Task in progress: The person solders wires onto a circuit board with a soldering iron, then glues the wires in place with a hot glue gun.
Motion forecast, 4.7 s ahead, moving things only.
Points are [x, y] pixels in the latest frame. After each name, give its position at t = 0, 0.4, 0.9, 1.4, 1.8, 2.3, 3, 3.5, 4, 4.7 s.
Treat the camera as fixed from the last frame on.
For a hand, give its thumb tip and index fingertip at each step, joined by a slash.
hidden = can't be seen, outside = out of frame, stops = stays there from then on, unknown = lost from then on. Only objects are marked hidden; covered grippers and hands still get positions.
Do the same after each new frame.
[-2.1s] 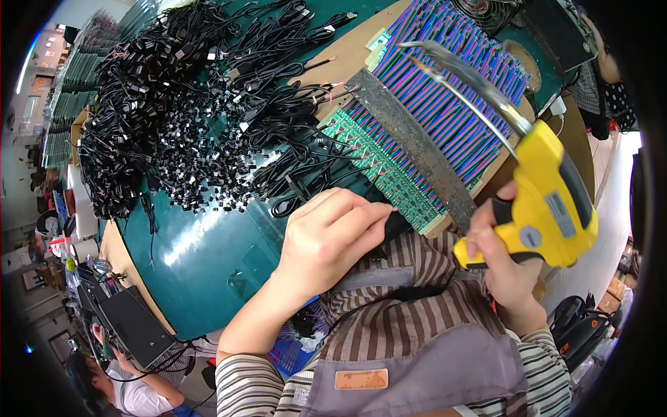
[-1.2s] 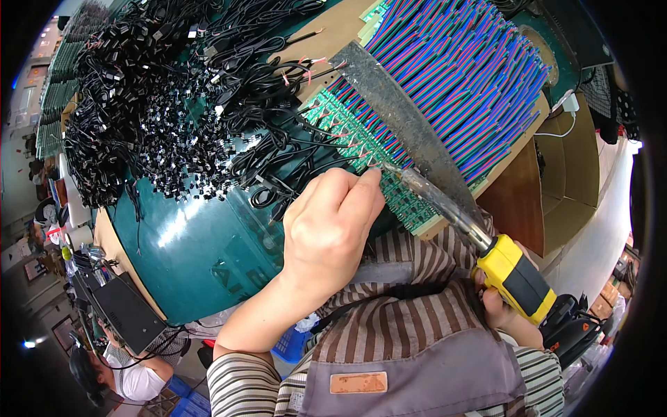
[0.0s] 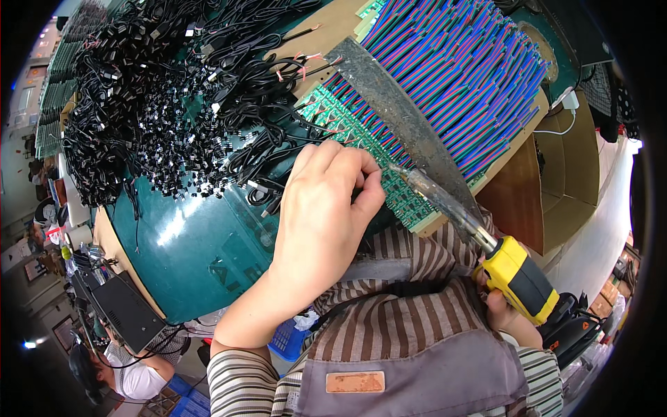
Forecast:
yellow soldering gun: [504, 261] [507, 264] [526, 257] [528, 251] [528, 236] [483, 191] [522, 192] [515, 268] [497, 267] [508, 271]
black bundled USB cable: [357, 194] [356, 192] [357, 193] [344, 213] [344, 213] hidden hidden hidden hidden hidden
black bundled USB cable: hidden hidden hidden hidden [329, 208] [370, 248] [359, 233] [358, 204] stops
left hand: [368, 181]/[365, 173] [368, 176]/[363, 171] [366, 181]/[364, 173] [306, 145]/[316, 126] [354, 190]/[355, 180] [390, 231]/[390, 223] [386, 226]/[384, 217] [373, 182]/[369, 179] [374, 182]/[369, 178] [368, 182]/[366, 176]
right hand: [482, 295]/[483, 270] [479, 299]/[484, 274] [495, 302]/[494, 244] [508, 293]/[487, 239] [499, 290]/[487, 234] [411, 251]/[428, 200] [437, 234]/[461, 191] [480, 295]/[475, 276] [477, 295]/[480, 279] [482, 299]/[485, 270]

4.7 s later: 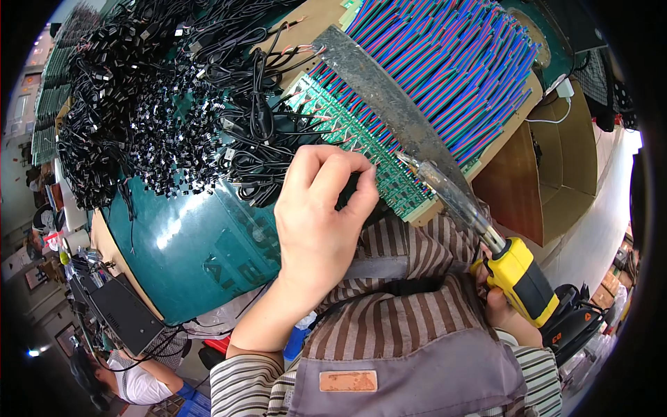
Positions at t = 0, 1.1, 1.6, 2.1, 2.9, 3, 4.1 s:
black bundled USB cable: [348, 192] [360, 228] [350, 223] [350, 223] hidden hidden hidden
black bundled USB cable: hidden hidden hidden [248, 183] [271, 222] [271, 222] [276, 229]
left hand: [360, 173]/[357, 167] [364, 180]/[370, 171] [335, 183]/[343, 173] [340, 169]/[340, 162] [368, 187]/[366, 186] [367, 185]/[365, 185] [370, 184]/[370, 189]
right hand: [482, 292]/[484, 262] [484, 294]/[482, 276] [495, 287]/[485, 269] [489, 288]/[480, 273] [487, 290]/[478, 272] [485, 290]/[478, 272] [481, 298]/[484, 272]

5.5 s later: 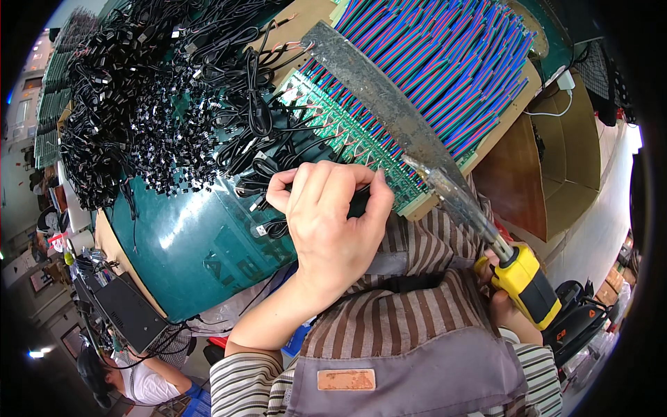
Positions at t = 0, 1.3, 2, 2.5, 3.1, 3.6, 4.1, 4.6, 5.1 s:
yellow soldering gun: [517, 269] [522, 260] [512, 263] [508, 261] [513, 262] [507, 263] [513, 265] [509, 268] [504, 265]
black bundled USB cable: [258, 106] [270, 163] [271, 176] [274, 178] [274, 171] [274, 182] stops
left hand: [373, 172]/[368, 185] [370, 188]/[374, 181] [373, 188]/[369, 179] [359, 194]/[357, 188] [367, 200]/[364, 188] [373, 190]/[367, 182] [372, 183]/[368, 181] [374, 193]/[371, 187] [373, 183]/[371, 180]
right hand: [483, 296]/[490, 267] [498, 288]/[487, 271] [483, 293]/[484, 270] stops

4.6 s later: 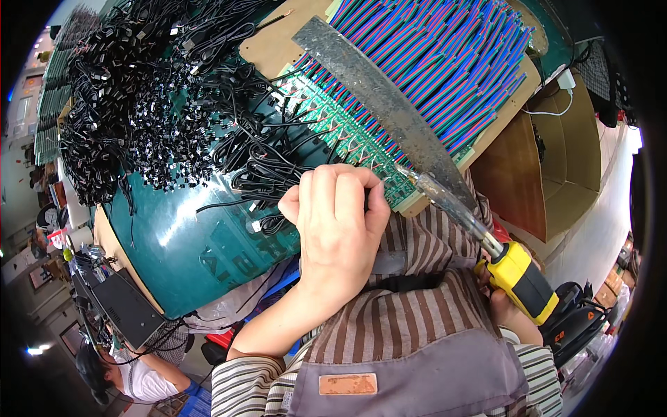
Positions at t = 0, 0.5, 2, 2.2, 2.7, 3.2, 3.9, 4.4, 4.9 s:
yellow soldering gun: [508, 267] [502, 264] [545, 275] [507, 270] [499, 271] [523, 266] [589, 142] [610, 185] [599, 192]
left hand: [370, 190]/[366, 183] [368, 180]/[366, 177] [369, 182]/[368, 179] [372, 181]/[372, 178] [374, 182]/[376, 178] [373, 184]/[377, 178] [368, 199]/[374, 189] [303, 226]/[326, 213] [274, 267]/[282, 256]
right hand: [483, 294]/[485, 270] [480, 290]/[483, 268] [517, 274]/[515, 258] [479, 284]/[491, 268] [474, 280]/[490, 265] [495, 290]/[493, 265] [571, 151]/[566, 148] [599, 200]/[587, 165] [592, 216]/[572, 171]

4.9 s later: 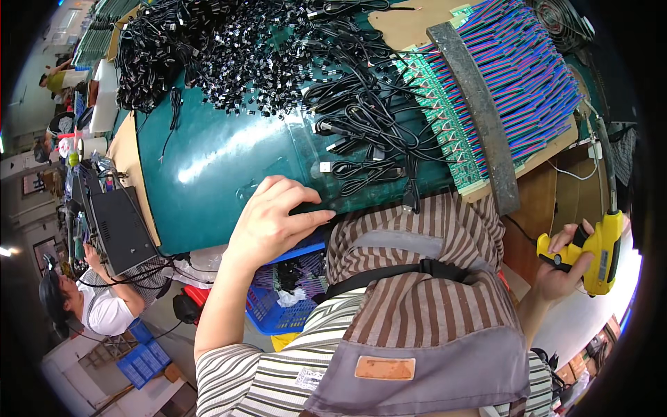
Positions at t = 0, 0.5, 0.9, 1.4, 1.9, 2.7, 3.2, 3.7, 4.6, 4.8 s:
yellow soldering gun: [601, 242] [555, 205] [535, 171] [564, 182] [531, 178] [559, 198] [525, 288] [522, 281] [528, 293] [524, 292]
black bundled USB cable: hidden [385, 262] [399, 262] [404, 222] [400, 209] [407, 197] [426, 188] [428, 188] [394, 166] [391, 161]
left hand: [314, 223]/[329, 212] [444, 221]/[440, 200] [457, 229]/[460, 211] [444, 197]/[451, 188] [446, 205]/[447, 194] [432, 179]/[432, 173] [442, 170]/[438, 165] [443, 170]/[440, 165] [448, 186]/[458, 174] [443, 187]/[455, 173]
right hand: [592, 260]/[584, 220] [478, 247]/[497, 194] [466, 227]/[489, 173] [491, 214]/[515, 172] [463, 213]/[486, 172] [491, 219]/[508, 176] [495, 308]/[497, 290] [493, 307]/[502, 283] [504, 313]/[502, 296] [497, 313]/[499, 295]

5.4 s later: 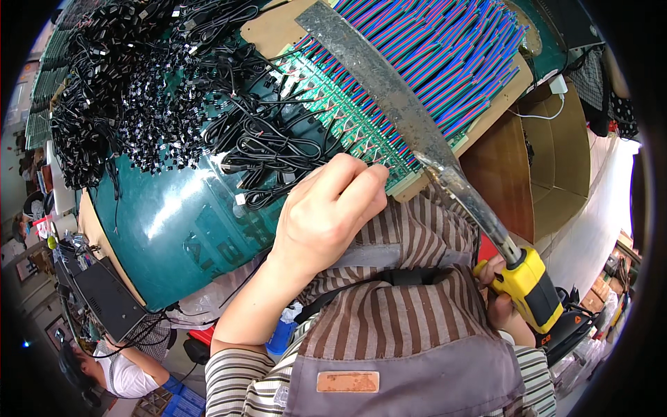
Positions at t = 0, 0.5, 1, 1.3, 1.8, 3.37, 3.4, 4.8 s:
yellow soldering gun: [523, 273] [526, 257] [534, 241] [529, 240] [466, 189] [496, 275] stops
black bundled USB cable: [307, 179] [307, 173] [358, 197] [358, 197] hidden hidden hidden hidden
black bundled USB cable: hidden hidden [239, 72] [261, 147] [266, 150] [262, 160] [262, 160] [265, 155]
left hand: [374, 182]/[382, 174] [371, 186]/[382, 176] [240, 96]/[229, 82] [275, 104]/[286, 97] [383, 215]/[395, 205] [376, 183]/[376, 184] [376, 181]/[375, 185] [372, 202]/[386, 181]
right hand: [491, 301]/[488, 276] [501, 300]/[496, 241] [515, 280]/[497, 229] [500, 275]/[487, 233] [395, 231]/[408, 201] [469, 289]/[484, 271] stops

